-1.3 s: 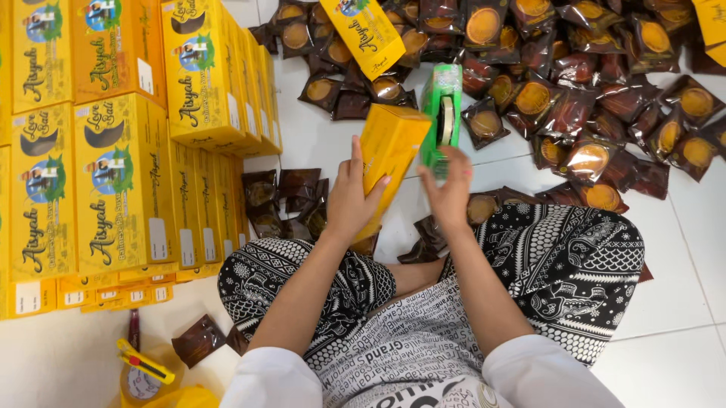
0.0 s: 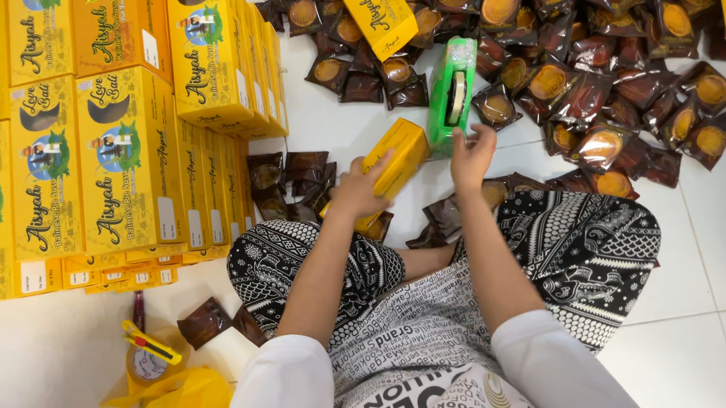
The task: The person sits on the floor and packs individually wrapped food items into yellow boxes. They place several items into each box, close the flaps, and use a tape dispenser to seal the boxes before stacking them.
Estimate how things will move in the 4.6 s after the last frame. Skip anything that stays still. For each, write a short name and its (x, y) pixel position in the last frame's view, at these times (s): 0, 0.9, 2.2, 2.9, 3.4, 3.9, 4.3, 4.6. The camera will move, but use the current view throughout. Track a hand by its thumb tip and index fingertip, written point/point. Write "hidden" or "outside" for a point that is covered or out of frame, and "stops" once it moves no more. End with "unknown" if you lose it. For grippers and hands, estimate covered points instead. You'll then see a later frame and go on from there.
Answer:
yellow Aisyah box: (383, 172) (382, 152) (397, 133) (375, 135) (378, 138) (387, 93) outside (175, 15)
left hand: (392, 203)/(388, 152) (381, 188)/(375, 155) (329, 176)/(292, 120) (390, 155)/(383, 132) (378, 151)/(366, 119) (384, 136)/(360, 90) (232, 28)/outside (236, 19)/outside
right hand: (458, 131)/(473, 127) (421, 167)/(435, 166) (469, 127)/(466, 108) (452, 158)/(451, 159) (392, 170)/(408, 160) (419, 171)/(419, 168) (416, 166)/(416, 161) (412, 168)/(411, 163)

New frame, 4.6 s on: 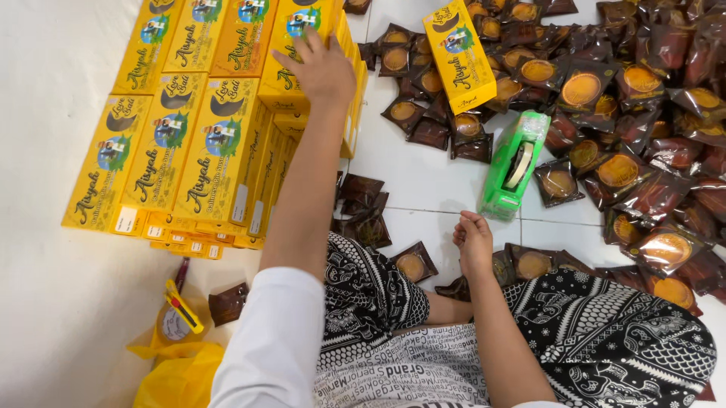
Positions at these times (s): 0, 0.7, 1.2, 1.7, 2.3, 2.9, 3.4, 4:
yellow Aisyah box: (301, 48) (293, 77) stops
yellow Aisyah box: (459, 57) (459, 57) (459, 57) (459, 57) (459, 57) (459, 57) (459, 57) (423, 82)
pie in brown wrapper: (413, 264) (399, 239) (428, 154) stops
pie in brown wrapper: (361, 190) (370, 183) (376, 177) (393, 139) (390, 117) (399, 148) (409, 150) (409, 150)
pie in brown wrapper: hidden hidden hidden hidden (382, 118) (376, 131) (371, 202) (371, 202)
pie in brown wrapper: (368, 230) (376, 202) (442, 140) (442, 140) (442, 140) (442, 140) (442, 140) hidden
left hand: (347, 59)/(331, 34) (376, 148)/(375, 134) (366, 137)/(367, 124) (375, 143)/(376, 131) (396, 130)/(389, 116) (378, 147)/(373, 128) (385, 168)/(369, 151) (405, 123)/(398, 123)
right hand: (463, 220)/(463, 215) (396, 237)/(396, 225) (354, 243)/(353, 224) (428, 176)/(430, 164) (399, 161)/(397, 154) (417, 140)/(421, 135) (463, 121)/(487, 106) (435, 150)/(465, 124)

